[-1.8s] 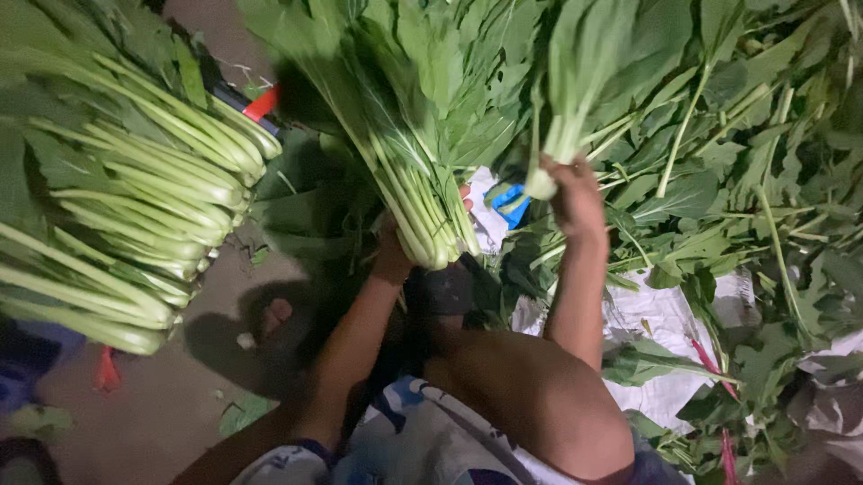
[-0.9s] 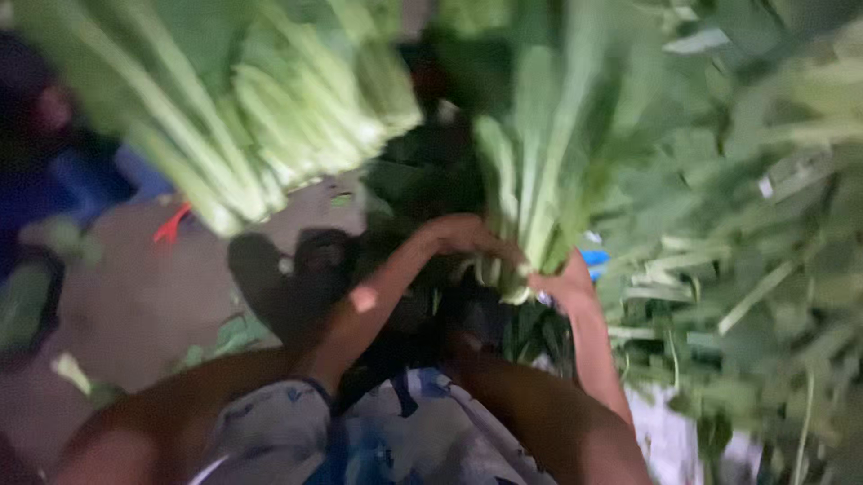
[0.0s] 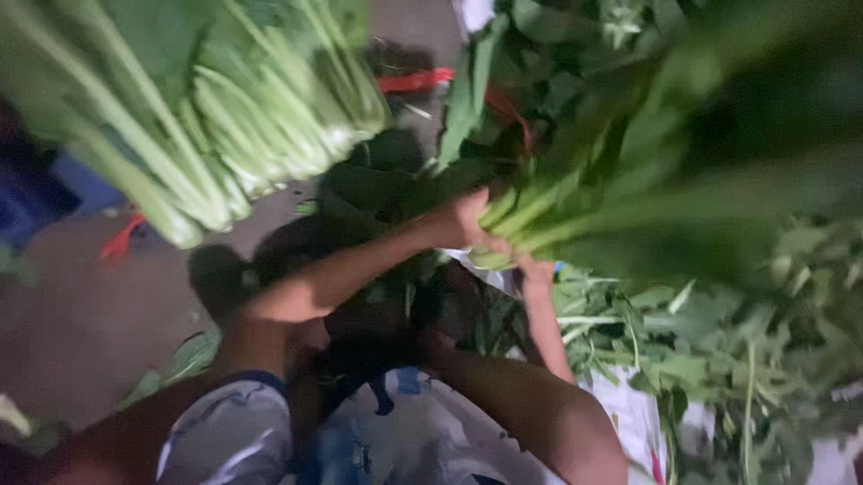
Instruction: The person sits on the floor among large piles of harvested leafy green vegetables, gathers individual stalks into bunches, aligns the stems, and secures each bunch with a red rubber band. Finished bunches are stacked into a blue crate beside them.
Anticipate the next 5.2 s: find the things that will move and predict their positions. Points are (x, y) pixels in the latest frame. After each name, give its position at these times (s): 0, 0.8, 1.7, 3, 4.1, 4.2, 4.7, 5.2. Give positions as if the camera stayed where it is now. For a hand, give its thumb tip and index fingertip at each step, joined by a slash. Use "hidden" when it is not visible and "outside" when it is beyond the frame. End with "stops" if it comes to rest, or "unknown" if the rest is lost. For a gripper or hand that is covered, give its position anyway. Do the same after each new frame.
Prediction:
bunch of trimmed leafy greens: (634, 182) outside (274, 58) hidden hidden hidden hidden hidden
loose bunch of thin-stemmed greens: hidden hidden hidden (712, 140) (827, 378) outside (716, 340) (616, 303)
left hand: (513, 236)/(527, 209) (302, 128)/(233, 93) (277, 127)/(293, 106) (255, 192)/(267, 152) (661, 339)/(703, 390) (695, 415)/(727, 482) (582, 329)/(584, 329) (510, 293)/(496, 271)
right hand: (521, 238)/(516, 218) (391, 123)/(395, 33) (353, 235)/(346, 207) (726, 111)/(738, 112) (769, 408)/(824, 409) outside (540, 350)/(581, 369) (513, 319)/(560, 326)

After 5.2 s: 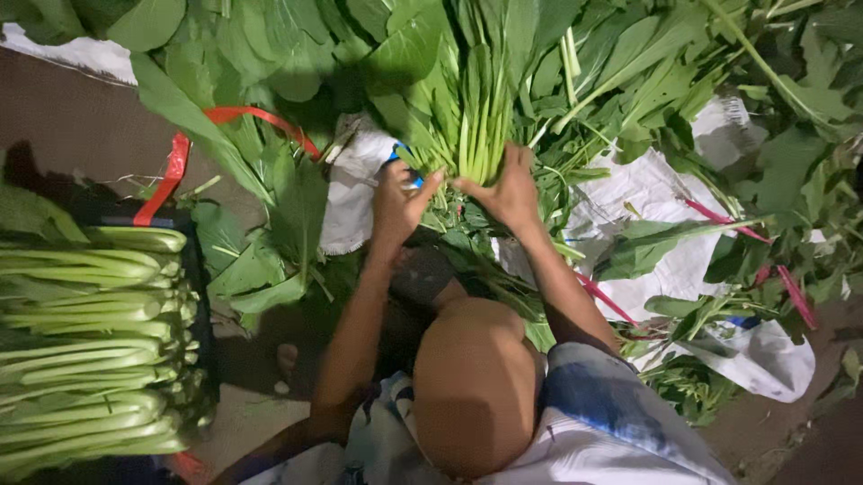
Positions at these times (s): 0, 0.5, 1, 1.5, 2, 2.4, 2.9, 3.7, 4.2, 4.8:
loose bunch of thin-stemmed greens: (465, 94) (412, 106) stops
small bunch of thick-stemmed greens: hidden (577, 77) (389, 121) (388, 137) (301, 138) (283, 149) (296, 155) (322, 187) (273, 165) (275, 181)
single long leafy green stalk: hidden hidden hidden hidden (473, 88) (483, 74) (494, 63) hidden hidden hidden
left hand: (427, 172)/(406, 166) (447, 174)/(453, 162) (437, 184)/(448, 145) (391, 217)/(416, 180) (301, 205)/(348, 158) (281, 216)/(332, 172) (299, 201)/(348, 165) (321, 230)/(374, 173) (277, 212)/(299, 156) (278, 229)/(330, 173)
right hand: (463, 183)/(510, 141) (587, 158)/(583, 127) (466, 227)/(483, 177) (734, 116)/(724, 109) (485, 163)/(498, 134) (579, 123)/(575, 125) (587, 104)/(616, 64) (612, 155)/(602, 152) (454, 182)/(456, 166) (481, 166)/(492, 145)

